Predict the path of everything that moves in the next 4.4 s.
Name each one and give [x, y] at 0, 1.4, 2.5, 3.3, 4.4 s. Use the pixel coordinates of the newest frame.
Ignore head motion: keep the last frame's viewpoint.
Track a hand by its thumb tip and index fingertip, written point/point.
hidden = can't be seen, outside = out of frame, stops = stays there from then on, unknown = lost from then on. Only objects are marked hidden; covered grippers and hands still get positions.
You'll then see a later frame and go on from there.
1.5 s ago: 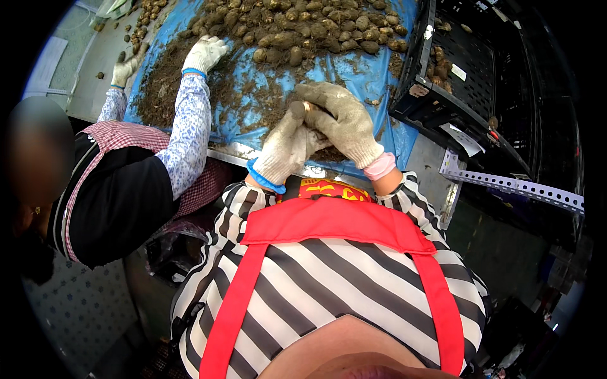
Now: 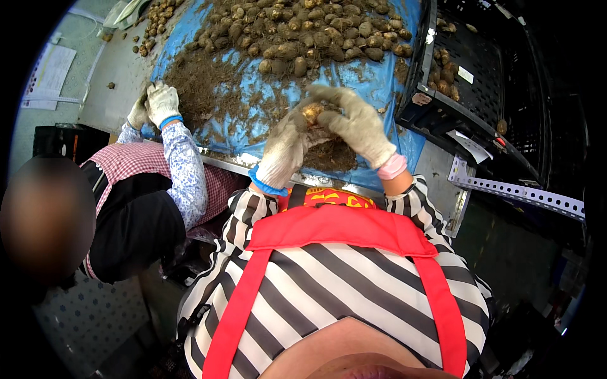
left hand: [292, 119]/[313, 101] [163, 45]/[171, 41] [268, 140]/[247, 121] [269, 134]/[248, 117] [264, 139]/[246, 123]
right hand: [324, 112]/[315, 93] [346, 137]/[342, 136] [402, 54]/[393, 54] [406, 61]/[394, 47] [402, 57]/[393, 55]

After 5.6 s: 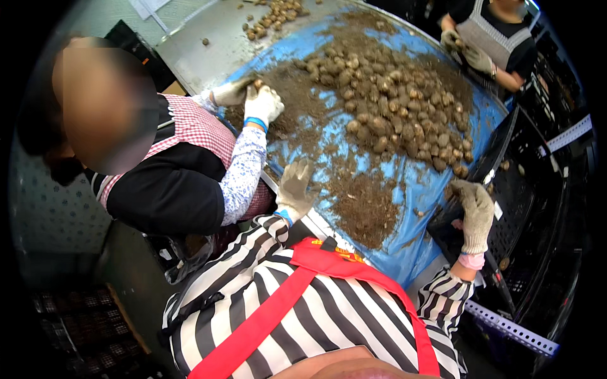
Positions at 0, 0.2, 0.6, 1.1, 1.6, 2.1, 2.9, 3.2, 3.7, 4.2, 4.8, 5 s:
round brown taro root: [353, 126] [353, 126] [353, 126] [353, 126] [353, 126] [351, 132] [382, 170] [380, 188] [385, 195] [503, 217] hidden hidden
left hand: [316, 185]/[312, 162] [316, 188]/[312, 161] [315, 187]/[314, 161] [312, 193]/[312, 164] [329, 145]/[332, 140] [345, 133]/[348, 121] [374, 176]/[380, 147] [380, 192]/[384, 165] [378, 202]/[389, 167] [329, 187]/[335, 181] [317, 184]/[320, 175] [316, 190]/[318, 178]
right hand: [465, 188]/[458, 185] [464, 192]/[459, 184] [463, 200]/[460, 185] [463, 204]/[459, 187] [456, 189]/[454, 177] [461, 189]/[456, 181] [406, 185]/[417, 155] [392, 177]/[392, 166] [376, 195]/[383, 176] [443, 199]/[431, 179] [398, 194]/[399, 184] [391, 171]/[400, 158]

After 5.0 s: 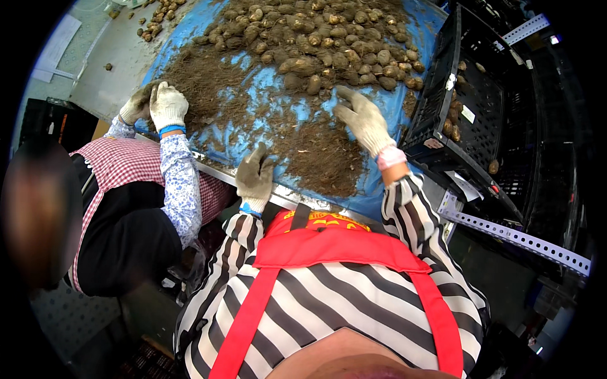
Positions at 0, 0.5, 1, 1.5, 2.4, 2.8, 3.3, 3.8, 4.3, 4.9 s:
oblong brown taro root: [314, 84] [321, 87] [324, 121] [320, 135] [318, 129] [328, 142] [325, 134] [314, 123] [329, 132] [326, 128]
left hand: [264, 159]/[262, 145] [274, 160]/[264, 143] [298, 138]/[298, 122] [318, 148]/[316, 119] [315, 145]/[312, 116] [332, 152]/[313, 120] [321, 147]/[324, 121] [306, 142]/[303, 116] [319, 147]/[325, 120] [320, 145]/[319, 117]
right hand: [335, 108]/[342, 90] [315, 88]/[324, 79] [343, 114]/[321, 109] [335, 140]/[331, 127] [340, 155]/[340, 151] [342, 141]/[339, 134] [341, 146]/[339, 133] [343, 152]/[337, 136] [339, 130]/[341, 124] [344, 147]/[344, 137]

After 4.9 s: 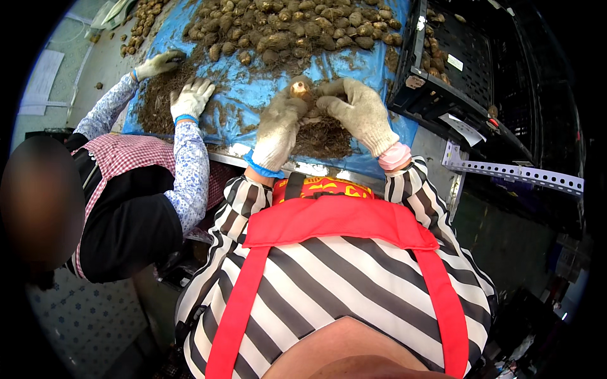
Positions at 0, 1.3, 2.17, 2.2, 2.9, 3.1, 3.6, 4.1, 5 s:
oblong brown taro root: [301, 88] [322, 114] [315, 103] [315, 102] [317, 99] [319, 103] [311, 97] [311, 108] [309, 111]
left hand: [297, 103]/[296, 83] [313, 121]/[320, 106] [300, 110]/[311, 92] [303, 110]/[312, 91] [314, 112]/[312, 89] [312, 114]/[307, 93] [304, 117]/[308, 89] [295, 104]/[311, 94] [308, 120]/[315, 86]

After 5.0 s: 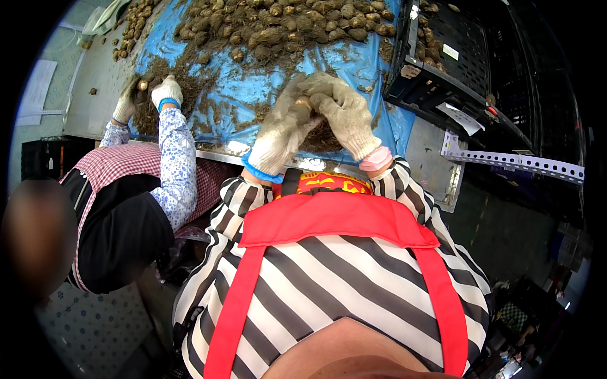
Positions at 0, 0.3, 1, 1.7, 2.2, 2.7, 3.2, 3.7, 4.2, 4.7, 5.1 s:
oblong brown taro root: [303, 104] [310, 104] [311, 116] [306, 106] [296, 97] [307, 105] [301, 103] [311, 107] [303, 111] [310, 104] [307, 105]
left hand: [302, 114]/[308, 79] [320, 124]/[298, 73] [321, 130]/[304, 77] [306, 119]/[305, 81] [284, 101]/[302, 79] [285, 104]/[307, 85] [278, 102]/[302, 81] [283, 101]/[310, 91] [282, 99]/[301, 91] [288, 101]/[313, 95] [292, 104]/[309, 98]
right hand: [315, 99]/[311, 90] [339, 87]/[333, 82] [312, 102]/[318, 108] [316, 108]/[312, 88] [339, 103]/[337, 90] [330, 92]/[324, 80] [337, 92]/[335, 85] [319, 96]/[313, 81] [302, 110]/[296, 94] [334, 78]/[322, 75] [309, 107]/[304, 90]

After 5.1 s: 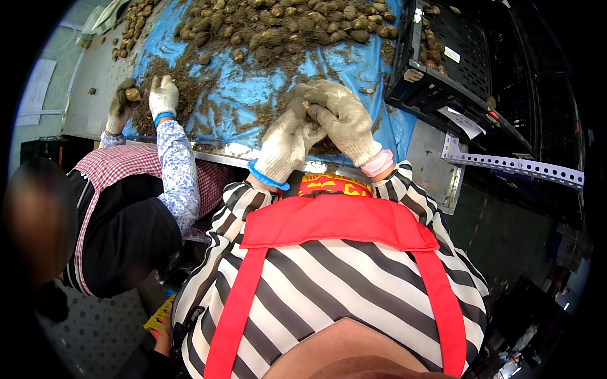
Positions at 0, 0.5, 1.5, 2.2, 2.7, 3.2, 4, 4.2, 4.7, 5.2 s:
left hand: [293, 107]/[310, 100] [305, 112]/[322, 104] [307, 117]/[307, 96] [308, 114]/[313, 96] [308, 122]/[305, 86] [304, 114]/[297, 90] [302, 107]/[315, 95] [293, 101]/[310, 89] [306, 110]/[307, 89] [142, 19]/[148, 15]
right hand: [311, 110]/[305, 93] [325, 83]/[316, 73] [327, 100]/[321, 85] [332, 108]/[324, 94] [327, 104]/[322, 93] [337, 111]/[335, 105] [328, 91]/[327, 88] [339, 91]/[341, 91] [337, 107]/[333, 109] [350, 127]/[341, 122]

